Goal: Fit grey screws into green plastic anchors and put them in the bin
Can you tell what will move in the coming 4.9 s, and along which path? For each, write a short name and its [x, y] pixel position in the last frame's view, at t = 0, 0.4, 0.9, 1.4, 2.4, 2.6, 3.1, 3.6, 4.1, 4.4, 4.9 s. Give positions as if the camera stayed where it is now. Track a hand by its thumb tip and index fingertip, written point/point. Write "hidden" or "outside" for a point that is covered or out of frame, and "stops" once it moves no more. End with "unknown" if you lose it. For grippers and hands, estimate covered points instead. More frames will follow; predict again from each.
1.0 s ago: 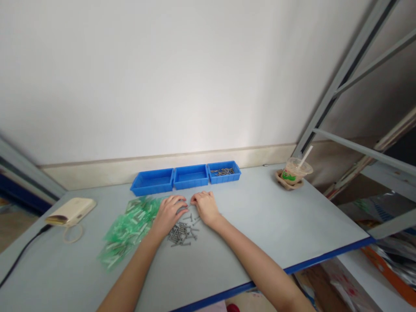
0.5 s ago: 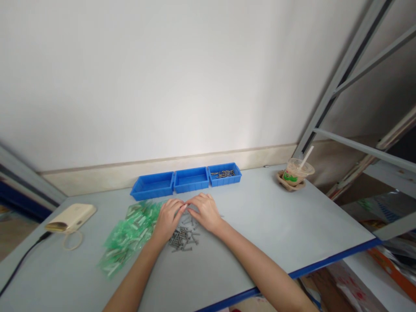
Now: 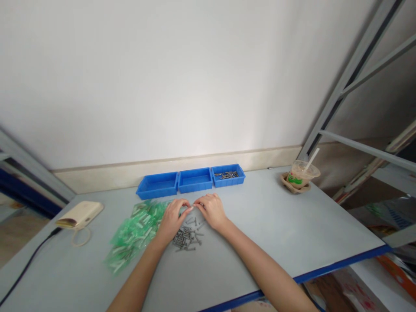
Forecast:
left hand: [190, 207]/[189, 207] [189, 207]/[191, 211] [189, 205]/[189, 213] [191, 209]/[192, 210] [191, 207]/[190, 212] [190, 207]/[189, 214] [191, 208]/[188, 219] [193, 209]/[190, 218] [193, 211]/[195, 213] [190, 208]/[190, 219] [191, 209]/[190, 220]
right hand: [195, 204]/[195, 206] [193, 207]/[194, 209] [193, 209]/[192, 210] [194, 207]/[196, 209] [194, 209]/[191, 211] [191, 214]/[190, 211] [194, 212]/[192, 210] [193, 213]/[192, 210] [197, 207]/[194, 210] [194, 213]/[193, 210] [195, 213]/[193, 211]

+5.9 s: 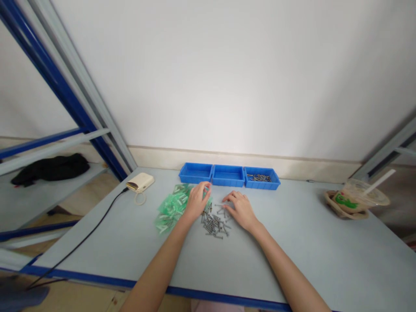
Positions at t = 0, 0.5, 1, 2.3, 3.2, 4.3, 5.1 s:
small whitish plastic anchor: [210, 185] [214, 192] [220, 198] [221, 199] [224, 200] [204, 183] [221, 198]
grey screw: [224, 204] [252, 218] stops
grey screw: hidden [215, 206] [224, 199] [225, 200] [227, 200] hidden hidden
left hand: [210, 190]/[211, 186] [213, 195]/[216, 194] [223, 200]/[223, 204] [222, 198]/[220, 207] [224, 199]/[223, 204] [204, 183]/[207, 191] [223, 198]/[221, 204]
right hand: [224, 206]/[224, 203] [216, 209]/[214, 209] [222, 203]/[222, 200] [227, 202]/[225, 202] [229, 200]/[228, 202] [216, 207]/[218, 206] [226, 199]/[224, 199]

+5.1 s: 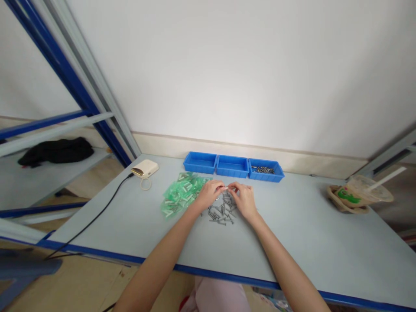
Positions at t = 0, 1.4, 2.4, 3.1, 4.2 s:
small whitish plastic anchor: [225, 187] [226, 188] [227, 190] [211, 174] [225, 189]
grey screw: [228, 188] [229, 188] [230, 191] [258, 163] hidden
left hand: [227, 188]/[225, 193] [227, 189]/[225, 196] [228, 189]/[223, 199] [212, 175]/[213, 189] [227, 192]/[227, 192]
right hand: [230, 189]/[228, 189] [232, 190]/[230, 187] [231, 192]/[230, 191] [260, 166]/[259, 165] [232, 190]/[229, 192]

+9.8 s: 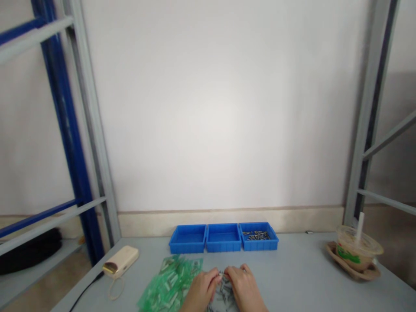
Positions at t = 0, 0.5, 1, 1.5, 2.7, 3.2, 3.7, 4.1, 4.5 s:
small whitish plastic anchor: [220, 274] [218, 269] [197, 252] [202, 255] [216, 275] stops
left hand: [220, 275]/[220, 289] [217, 268]/[215, 288] [197, 252]/[199, 270] [202, 255]/[204, 272] [218, 272]/[216, 270] [218, 271]/[217, 281] [217, 268]/[216, 285] stops
right hand: [232, 274]/[226, 281] [232, 274]/[229, 277] [253, 228]/[252, 221] [209, 290]/[208, 291] [222, 275]/[223, 279] [224, 272]/[221, 272] [224, 274]/[221, 277] stops

